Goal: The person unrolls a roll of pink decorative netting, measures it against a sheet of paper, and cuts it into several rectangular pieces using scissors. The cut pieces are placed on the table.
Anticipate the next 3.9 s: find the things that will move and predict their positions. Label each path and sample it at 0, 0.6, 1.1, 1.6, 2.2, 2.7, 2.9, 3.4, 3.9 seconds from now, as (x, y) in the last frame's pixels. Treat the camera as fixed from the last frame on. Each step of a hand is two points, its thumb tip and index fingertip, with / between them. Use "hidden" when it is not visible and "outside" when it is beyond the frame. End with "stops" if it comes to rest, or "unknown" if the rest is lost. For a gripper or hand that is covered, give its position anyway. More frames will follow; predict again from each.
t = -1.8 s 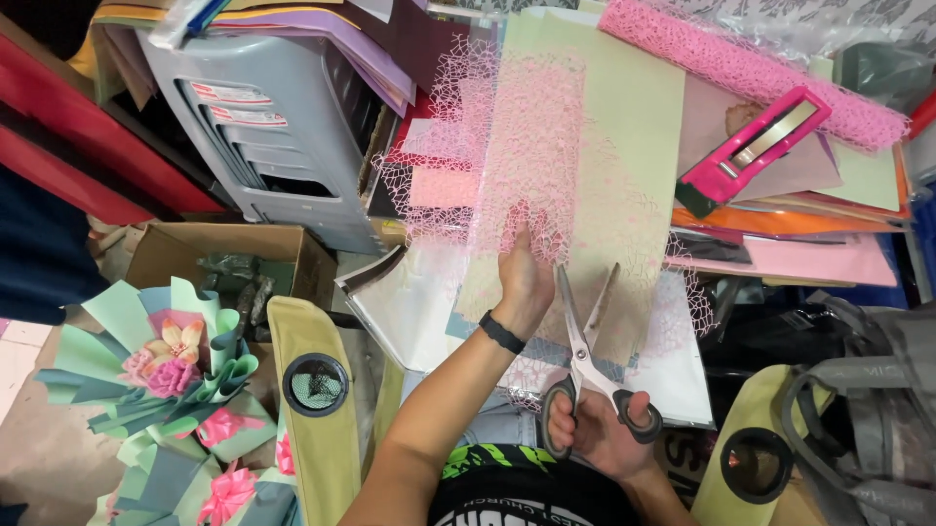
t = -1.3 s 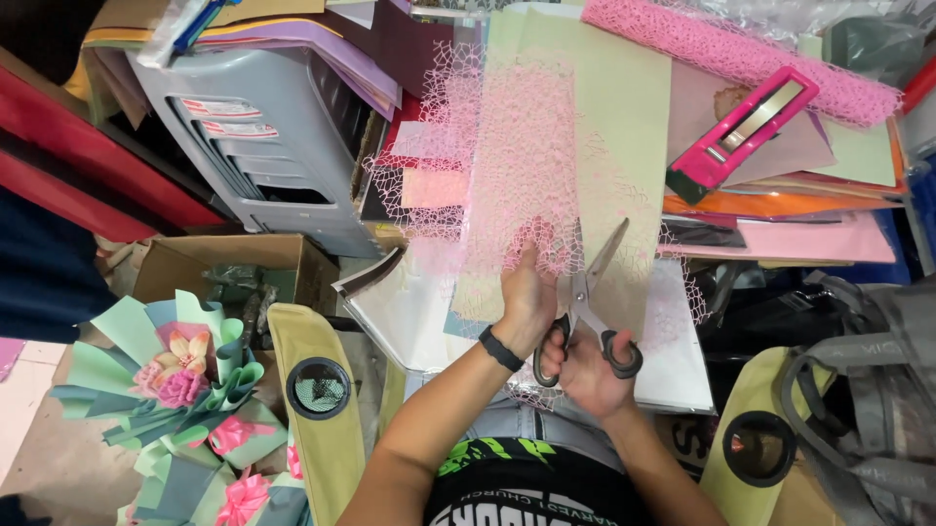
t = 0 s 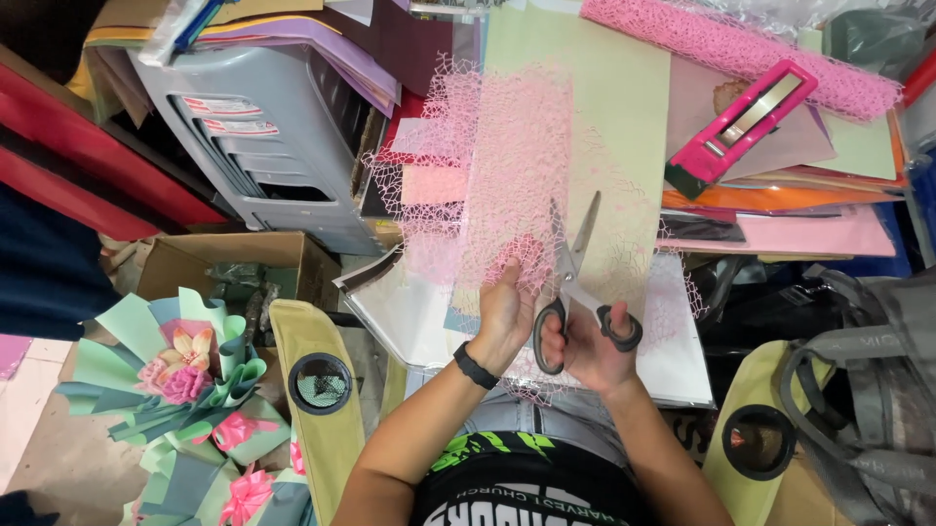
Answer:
black-handled scissors: (572, 285) (574, 276) (593, 266) (583, 310) (589, 270) (617, 251) (625, 249) (632, 239) (660, 238)
pink netting piece: (512, 183) (516, 194) (527, 213) (524, 211) (527, 221) (537, 220) (538, 222) (537, 227) (541, 241)
left hand: (513, 262)/(516, 254) (508, 286)/(516, 284) (507, 303)/(513, 293) (500, 300)/(505, 291) (500, 309)/(507, 300) (500, 315)/(509, 309) (500, 315)/(508, 311) (493, 330)/(502, 321) (472, 340)/(479, 331)
right hand: (625, 303)/(551, 324) (617, 285)/(550, 306) (640, 281)/(565, 297) (639, 335)/(555, 349) (627, 281)/(566, 298) (660, 264)/(585, 275) (653, 261)/(598, 275) (679, 257)/(606, 267) (688, 249)/(643, 261)

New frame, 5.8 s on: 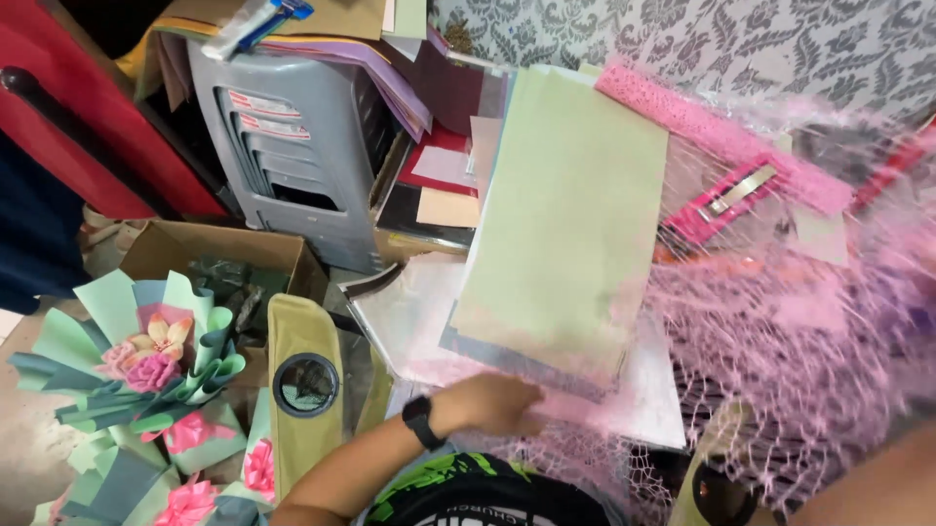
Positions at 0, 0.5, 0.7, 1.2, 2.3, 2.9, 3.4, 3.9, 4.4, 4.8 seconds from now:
pink netting piece: hidden (694, 184) (674, 151) outside (555, 219) (615, 285) (649, 95) (556, 225) stops
second pink netting piece: (548, 416) (530, 393) stops
left hand: (550, 425)/(548, 393) (571, 118)/(551, 96) (538, 116)/(574, 136) outside (498, 247)/(504, 242) (522, 244)/(534, 233) (559, 31)/(569, 31) (501, 268)/(511, 261) (502, 248)/(500, 238) (500, 232)/(489, 218)

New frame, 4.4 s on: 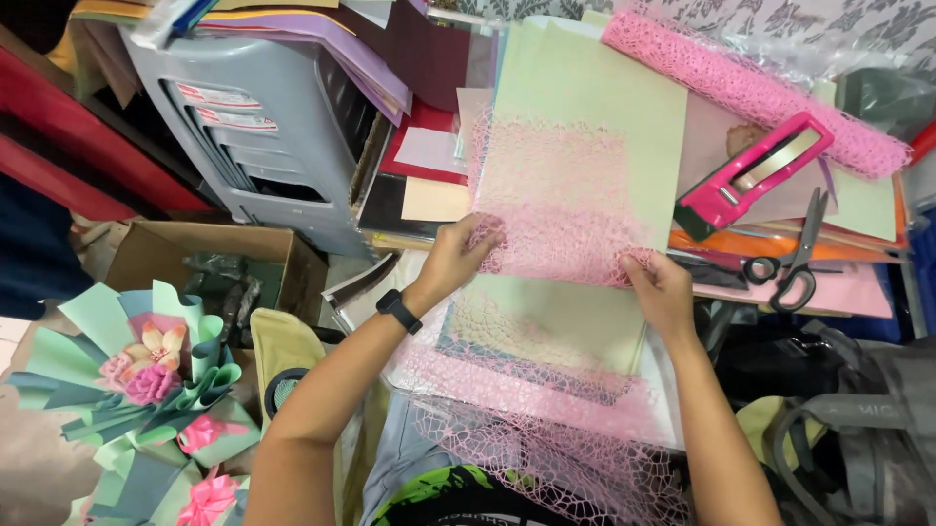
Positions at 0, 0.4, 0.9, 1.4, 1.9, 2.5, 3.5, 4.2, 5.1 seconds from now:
pink netting piece: (559, 216) (562, 210) (557, 209) (556, 211) (556, 242) (575, 213) (566, 280) (578, 301) (583, 305)
left hand: (504, 242)/(502, 232) (502, 224)/(489, 209) (499, 224)/(483, 196) (488, 223)/(505, 214) (457, 279)/(501, 237) (494, 217)/(487, 210) (583, 251)/(557, 219) (595, 300)/(572, 265) (585, 320)/(559, 266)
right hand: (626, 262)/(630, 275) (626, 248)/(641, 237) (621, 244)/(647, 219) (621, 237)/(610, 227) (620, 315)/(615, 250) (643, 245)/(646, 254) (638, 277)/(642, 262) (645, 281)/(648, 263) (646, 289)/(646, 268)

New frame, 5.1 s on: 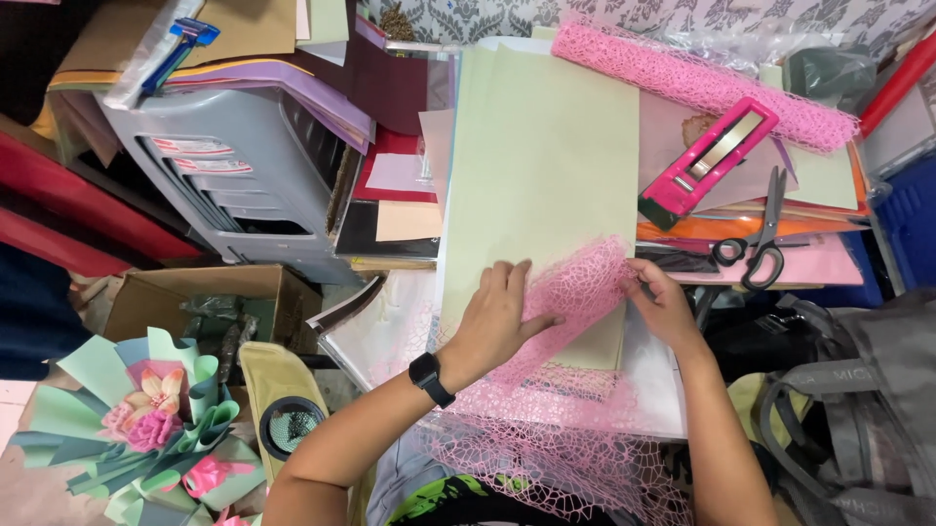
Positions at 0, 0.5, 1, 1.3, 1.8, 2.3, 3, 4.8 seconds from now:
pink netting piece: (559, 304) (555, 298) (564, 295) (568, 295) (584, 272) (591, 256) (596, 265) (478, 236)
left hand: (557, 318)/(528, 268) (557, 312)/(507, 290) (548, 304)/(525, 275) (548, 303)/(525, 273) (544, 312)/(548, 259) (540, 296)/(531, 286) (528, 285)/(531, 270) (474, 279)/(457, 236)
right hand: (620, 282)/(617, 262) (615, 277)/(612, 253) (621, 307)/(627, 308) (562, 306)/(575, 290) (572, 297)/(582, 261) (570, 280)/(590, 236) (568, 300)/(596, 231) unknown

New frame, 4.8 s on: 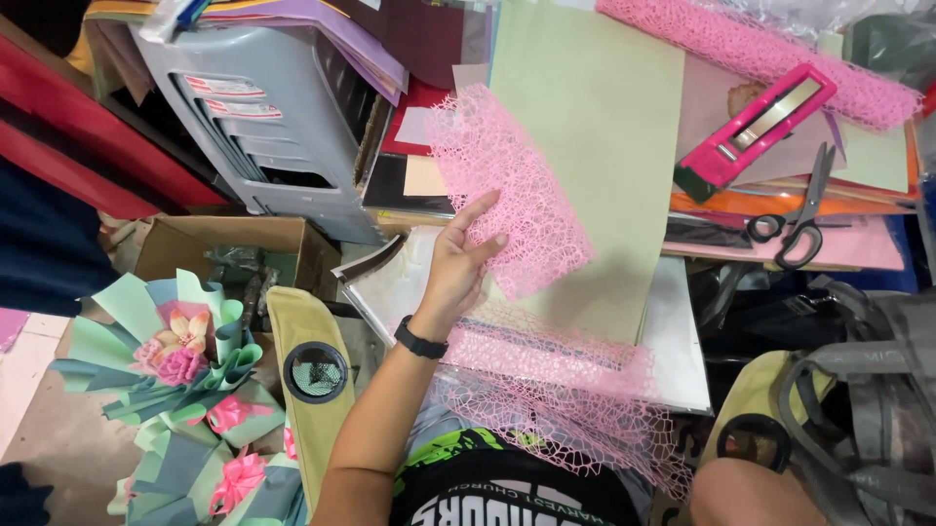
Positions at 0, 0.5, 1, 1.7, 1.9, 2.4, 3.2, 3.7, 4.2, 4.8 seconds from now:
black-handled scissors: (803, 216) (803, 216) (803, 216) (819, 224) (730, 329) (632, 366) (633, 356) (626, 351) (617, 346) (626, 344)
pink netting piece: (509, 193) (495, 166) (450, 156) (463, 171) (475, 161) (493, 156) (516, 177) (537, 202) (526, 210) (543, 235)
left hand: (502, 235)/(487, 192) (490, 227)/(470, 177) (468, 225)/(440, 175) (470, 222)/(447, 175) (484, 219)/(458, 168) (501, 231)/(478, 174) (506, 252)/(499, 197) (519, 268)/(521, 214) (511, 267)/(511, 216) (520, 288)/(515, 214)

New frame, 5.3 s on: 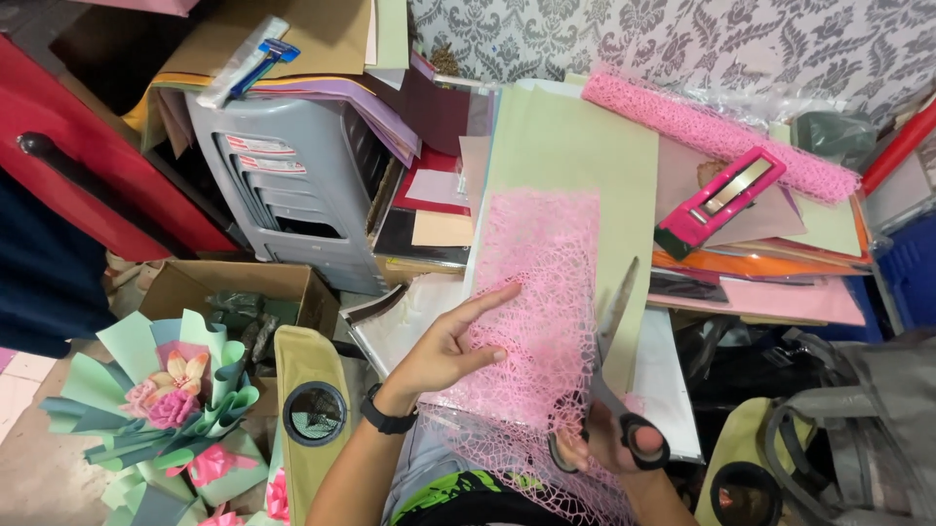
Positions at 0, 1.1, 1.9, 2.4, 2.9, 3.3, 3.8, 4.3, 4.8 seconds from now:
black-handled scissors: (598, 387) (588, 379) (595, 357) (611, 347) (607, 248) (618, 194) stops
pink netting piece: (534, 310) (524, 324) (529, 339) (527, 360) (484, 306) (527, 245) (564, 272) (593, 270) (604, 287)
left hand: (505, 352)/(514, 290) (487, 364)/(502, 300) (493, 380)/(511, 319) (486, 390)/(511, 330) (468, 356)/(470, 287) (509, 321)/(529, 277) (533, 339)/(558, 305) (564, 357)/(592, 326) (582, 345)/(549, 281)
right hand: (653, 438)/(562, 391) (647, 441)/(564, 430) (634, 415)/(579, 410) (644, 402)/(591, 404) (603, 277)/(605, 271) (540, 303)/(541, 277) (566, 304)/(569, 300) (587, 306)/(586, 312) (597, 338)/(597, 329)

